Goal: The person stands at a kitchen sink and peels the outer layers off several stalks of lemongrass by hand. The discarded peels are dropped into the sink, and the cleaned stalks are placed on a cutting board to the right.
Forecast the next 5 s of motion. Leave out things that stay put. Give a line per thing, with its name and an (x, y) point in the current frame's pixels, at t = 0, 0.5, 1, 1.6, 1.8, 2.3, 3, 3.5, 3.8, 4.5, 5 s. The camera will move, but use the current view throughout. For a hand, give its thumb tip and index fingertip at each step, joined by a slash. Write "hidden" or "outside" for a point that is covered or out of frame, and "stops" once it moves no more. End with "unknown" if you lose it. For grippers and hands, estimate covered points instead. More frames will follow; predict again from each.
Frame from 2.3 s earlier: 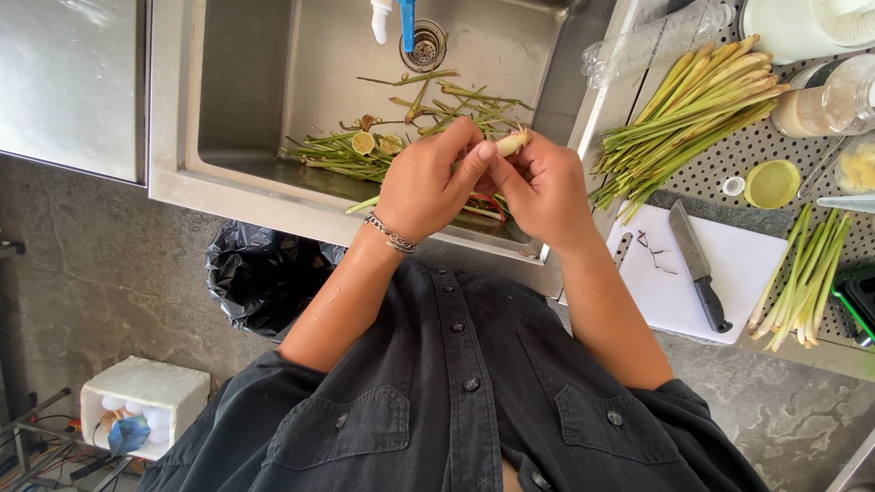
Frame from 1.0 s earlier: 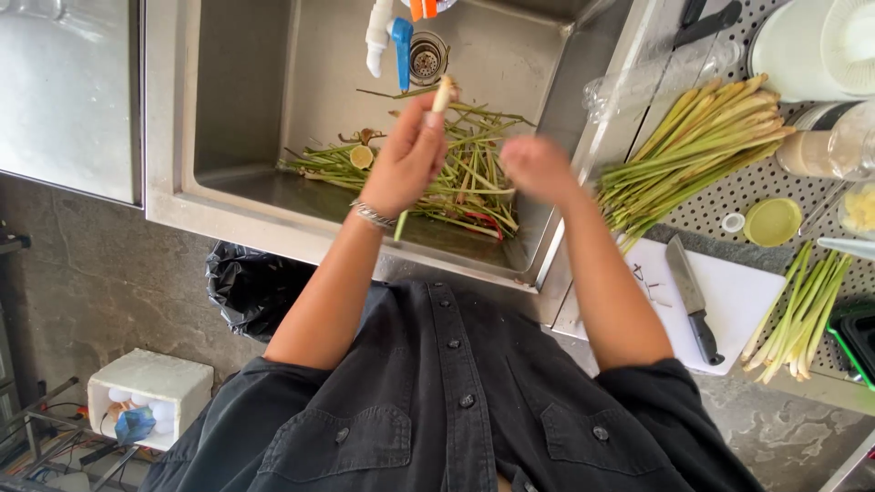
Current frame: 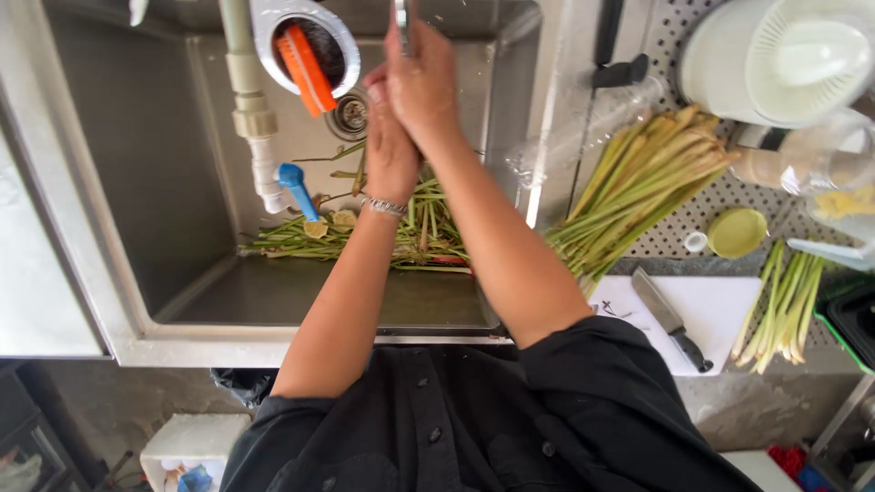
pale lemongrass stalk: (387, 121) (409, 33) (385, 121) (794, 340) (793, 327) (758, 314) stops
yellow-green lemongrass stalk: hidden hidden hidden hidden hidden (621, 217) (408, 240) (344, 275) (415, 299) (397, 395) (372, 417)
left hand: (376, 95)/(412, 78) (358, 67)/(400, 102) (391, 118)/(400, 122) (597, 238)/(600, 212) (596, 237)/(588, 219) (570, 251)/(565, 231) (388, 294)/(385, 286) (338, 336)/(341, 334) (392, 348)/(384, 335) (375, 399)/(358, 404) (396, 409)/(395, 395)
right hand: (390, 21)/(388, 61) (419, 46)/(400, 82) (458, 133)/(467, 127) (774, 385)/(798, 373) (781, 361)/(812, 358) (653, 215)/(662, 202) (536, 67)/(517, 85) unknown

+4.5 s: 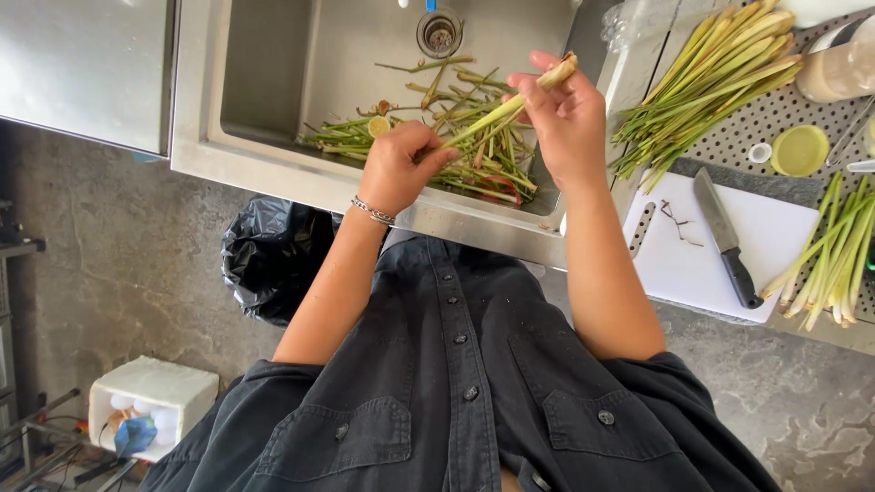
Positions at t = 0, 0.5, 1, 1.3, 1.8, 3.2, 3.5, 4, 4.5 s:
yellow-green lemongrass stalk: (489, 122) (468, 118) (463, 105) (445, 105) (341, 85) (514, 86) (519, 97) (497, 81) (511, 95)
left hand: (455, 149)/(436, 154) (489, 126)/(498, 98) (516, 122)/(510, 113) (498, 123)/(487, 115) (375, 70)/(387, 74) (515, 86)/(516, 69) (524, 93)/(526, 78) (504, 77)/(505, 64) (521, 84)/(526, 77)
right hand: (523, 86)/(528, 61) (506, 99)/(499, 123) (529, 136)/(535, 185) (531, 139)/(569, 160) (643, 77)/(654, 120) (542, 84)/(537, 65) (542, 74)/(542, 66) (555, 78)/(555, 54) (557, 74)/(560, 37)

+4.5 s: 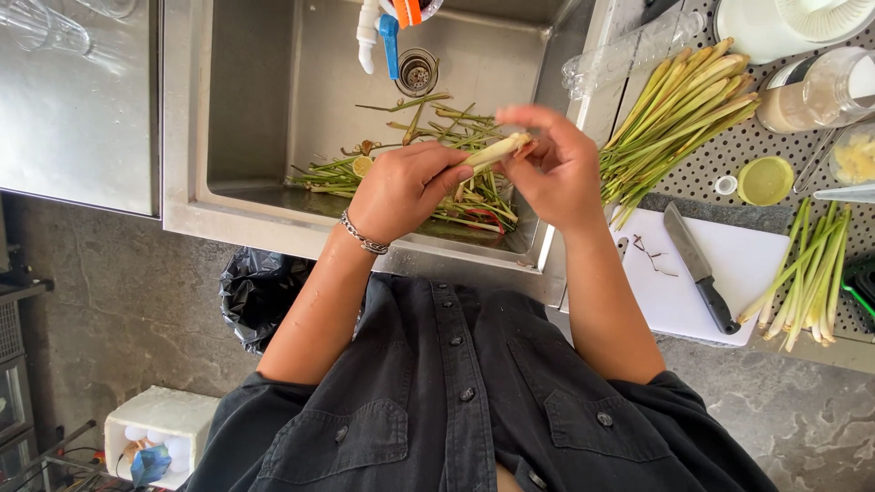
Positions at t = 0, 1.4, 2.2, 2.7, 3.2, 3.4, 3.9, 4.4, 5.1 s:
yellow-green lemongrass stalk: (468, 164) (440, 125) (482, 135) (563, 161) (847, 269) (847, 269) hidden hidden hidden
thick green lemongrass stalk: hidden hidden hidden hidden hidden hidden hidden (710, 162) (469, 143)
left hand: (468, 168)/(473, 160) (429, 102)/(442, 97) (485, 178)/(487, 145) (420, 171)/(431, 161) (405, 171)/(413, 170) (425, 169)/(432, 167) (429, 188)/(436, 185) (438, 198)/(446, 194) (468, 141)/(485, 124)
right hand: (502, 154)/(500, 125) (446, 194)/(445, 187) (507, 155)/(502, 139) (691, 145)/(697, 149) (817, 336)/(818, 332) (776, 250)/(772, 244) (687, 152)/(694, 153) (715, 166)/(739, 150) (473, 203)/(481, 171)

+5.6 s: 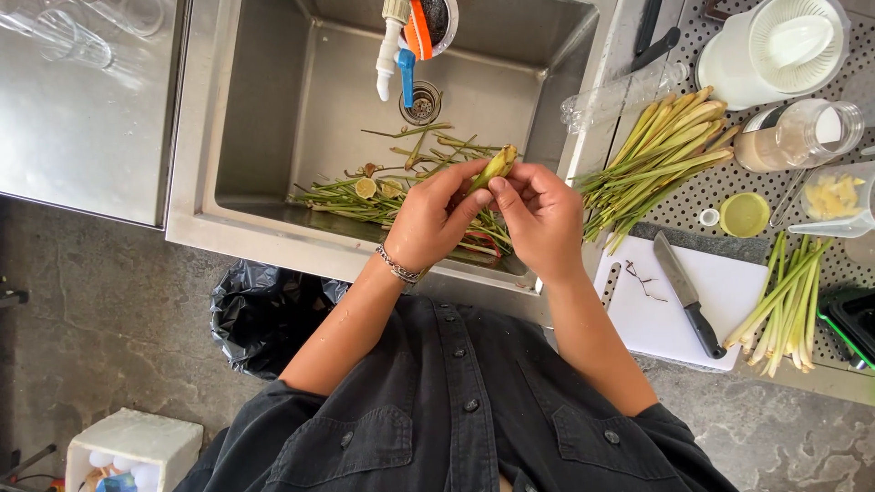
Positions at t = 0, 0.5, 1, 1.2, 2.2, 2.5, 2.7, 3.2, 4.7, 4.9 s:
thick green lemongrass stalk: (485, 179) (477, 185) (411, 187) (426, 181) (598, 151) (535, 165) (508, 172) (473, 169) (504, 185) (511, 185)
lemongrass outer sheath: hidden hidden hidden hidden (389, 171) (487, 167) hidden hidden hidden hidden
left hand: (482, 189)/(488, 160) (477, 184)/(479, 180) (409, 160)/(427, 154) (426, 155)/(437, 148) (389, 176)/(386, 179) (475, 180)/(481, 163) (506, 173)/(515, 153) (474, 174)/(475, 167) (493, 193)/(499, 188) (497, 196)/(501, 187)
right hand: (498, 180)/(497, 170) (534, 167)/(524, 164) (522, 145)/(527, 122) (479, 181)/(474, 161) (592, 157)/(592, 147) (538, 169)/(550, 142) (511, 181)/(507, 183) (553, 167)/(548, 161) (510, 184)/(511, 186) (522, 188)/(518, 186)

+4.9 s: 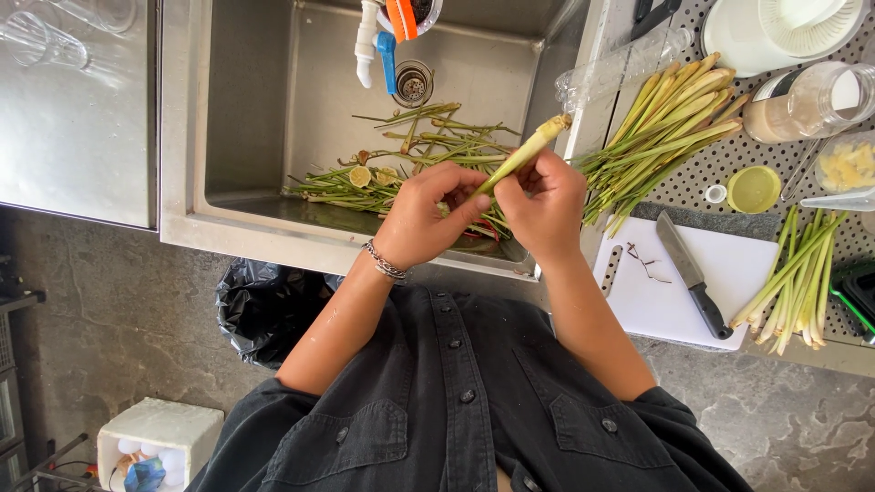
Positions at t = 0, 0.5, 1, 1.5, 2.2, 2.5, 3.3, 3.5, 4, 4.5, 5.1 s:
thick green lemongrass stalk: (498, 176) (479, 187) (445, 192) (424, 203) (457, 126) (457, 54) outside outside outside (485, 6) (477, 13)
left hand: (482, 189)/(486, 179) (459, 198)/(465, 191) (428, 198)/(433, 195) (401, 214)/(405, 214) (448, 135)/(460, 130) (451, 51)/(477, 55) outside/(494, 4) outside outside outside outside
right hand: (511, 177)/(505, 176) (508, 180)/(516, 140) (507, 188)/(488, 169) (509, 169)/(495, 164) (522, 48)/(512, 46) outside outside outside outside outside outside

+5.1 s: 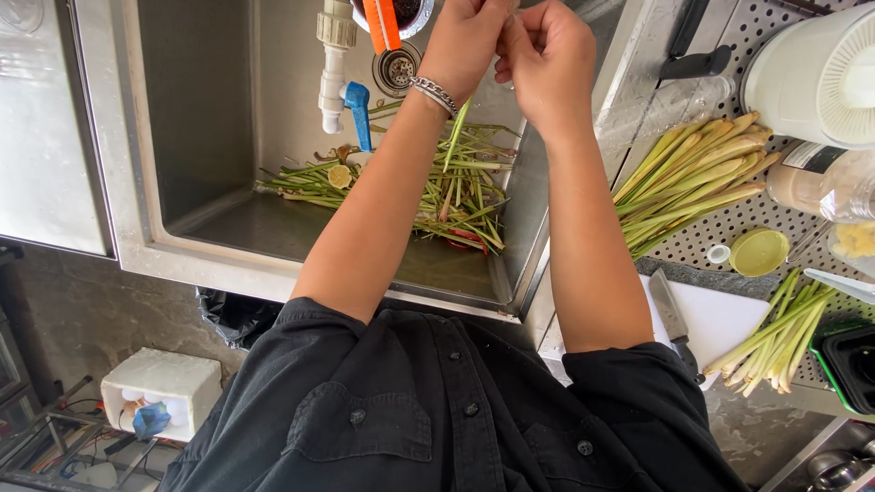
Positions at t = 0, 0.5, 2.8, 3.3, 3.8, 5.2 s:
thick green lemongrass stalk: (472, 85) (466, 91) (521, 69) (490, 47) (465, 97) (807, 344)
right hand: (508, 14)/(513, 38) (510, 19)/(513, 44) (485, 1)/(511, 33) outside/(528, 23) (497, 76)/(457, 102) (795, 355)/(823, 353)

